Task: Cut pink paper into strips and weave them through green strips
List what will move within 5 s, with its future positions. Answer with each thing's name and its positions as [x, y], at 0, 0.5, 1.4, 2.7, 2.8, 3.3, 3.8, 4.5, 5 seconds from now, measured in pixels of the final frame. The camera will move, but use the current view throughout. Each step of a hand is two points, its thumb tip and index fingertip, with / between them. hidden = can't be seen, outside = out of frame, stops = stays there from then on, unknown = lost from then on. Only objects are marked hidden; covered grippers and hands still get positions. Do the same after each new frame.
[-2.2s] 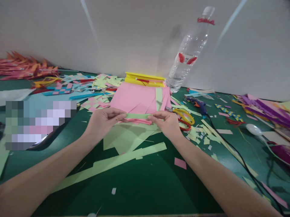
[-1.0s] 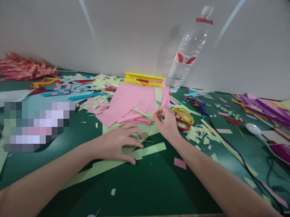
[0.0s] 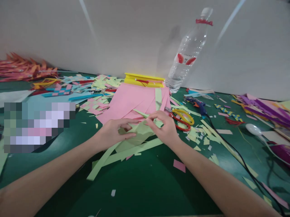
light green paper strip: [122, 140] [134, 115] [144, 123] [138, 123] [138, 123] [138, 121] [137, 120] [145, 105] [146, 111]
left hand: [136, 133]/[139, 122] [130, 119]/[132, 122] [133, 126]/[139, 123] [134, 127]/[134, 122] [135, 128]/[134, 123] [132, 125]/[132, 123] [128, 120]/[128, 121] [125, 114]/[124, 112] [137, 155]/[140, 146]
right hand: [148, 119]/[147, 123] [155, 114]/[153, 118] [139, 127]/[144, 115] [145, 119]/[149, 121] [145, 119]/[149, 120] [143, 120]/[147, 119] [145, 121]/[147, 120] [155, 111]/[156, 111] [157, 112]/[157, 111]

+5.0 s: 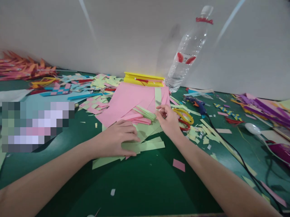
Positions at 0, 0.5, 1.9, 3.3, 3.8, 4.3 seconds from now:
light green paper strip: [136, 146] [129, 145] [142, 116] [136, 118] stops
left hand: [137, 155]/[140, 145] [136, 150]/[137, 149] [129, 122]/[129, 118] [132, 121]/[131, 115] [131, 120]/[131, 119] [130, 118]/[132, 120]
right hand: [157, 112]/[156, 110] [157, 113]/[156, 110] [160, 106]/[160, 109] [144, 119]/[146, 118] [144, 120]/[147, 120] [143, 121]/[143, 119]

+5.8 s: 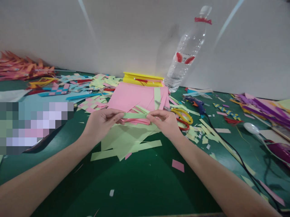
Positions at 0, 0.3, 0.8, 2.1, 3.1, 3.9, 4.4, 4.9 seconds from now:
light green paper strip: [136, 116] [136, 116] [149, 101] [134, 119] [125, 106] [126, 105] [135, 119] [135, 129]
folded pink paper strip: [137, 121] [137, 121] [137, 121] [137, 121] [137, 121] [154, 108] [159, 110] [161, 107]
left hand: [123, 115]/[125, 116] [123, 116]/[124, 117] [126, 118]/[127, 120] [133, 126]/[133, 117] [117, 109]/[120, 111] [113, 107]/[115, 114] [128, 119]/[125, 124] [132, 127]/[129, 130]
right hand: [147, 116]/[147, 117] [146, 117]/[148, 116] [157, 107]/[158, 107] [148, 118]/[144, 117] [138, 127]/[136, 117] [156, 110]/[154, 105] [160, 105]/[165, 102] [161, 106]/[163, 105]

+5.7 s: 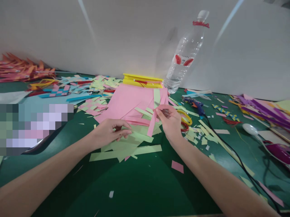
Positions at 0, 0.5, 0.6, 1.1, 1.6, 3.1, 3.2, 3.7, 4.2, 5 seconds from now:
folded pink paper strip: [155, 113] [155, 114] [155, 114] [156, 113] [157, 112] [156, 113] [156, 112] [156, 114] [157, 114] [155, 121]

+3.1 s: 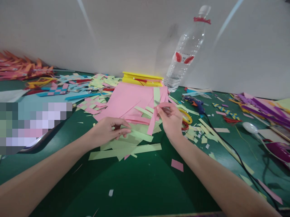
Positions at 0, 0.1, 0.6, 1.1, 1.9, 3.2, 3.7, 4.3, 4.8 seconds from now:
light green paper strip: [138, 134] [138, 134] [138, 135] [138, 134] [137, 133] [135, 121] [127, 112] [127, 112] [132, 118]
folded pink paper strip: [155, 112] [156, 111] [156, 112] [157, 112] [155, 119] [151, 125] [146, 119] [144, 117] [147, 123]
left hand: [132, 130]/[129, 133] [131, 130]/[129, 133] [131, 131]/[129, 134] [132, 130]/[129, 133] [131, 128]/[128, 130] [128, 120]/[127, 124] [120, 114]/[121, 116] [121, 114]/[121, 117] [126, 119]/[125, 121]
right hand: [158, 107]/[159, 106] [157, 107]/[160, 106] [157, 108]/[160, 106] [158, 108]/[160, 105] [155, 112]/[156, 108] [148, 119]/[144, 117] [142, 119]/[140, 111] [142, 120]/[141, 115] [142, 117]/[142, 120]

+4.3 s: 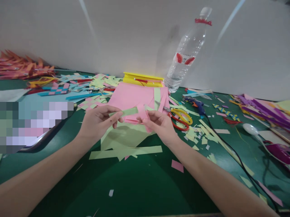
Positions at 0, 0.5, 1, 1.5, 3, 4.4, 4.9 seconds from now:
light green paper strip: [128, 112] [133, 118] [132, 119] [125, 142] [123, 145] [123, 147] [121, 141]
folded pink paper strip: [145, 118] [147, 123] [149, 124] [144, 136] [143, 137] [145, 138] [143, 126]
left hand: [122, 114]/[122, 117] [127, 119]/[126, 122] [129, 121]/[128, 125] [136, 131]/[133, 137] [135, 129]/[132, 134] [135, 130]/[134, 130] [130, 122]/[128, 125]
right hand: [142, 120]/[142, 116] [143, 118]/[142, 121] [144, 118]/[145, 121] [134, 134]/[140, 135] [134, 133]/[133, 136] [135, 134]/[134, 136] [152, 112]/[151, 113]

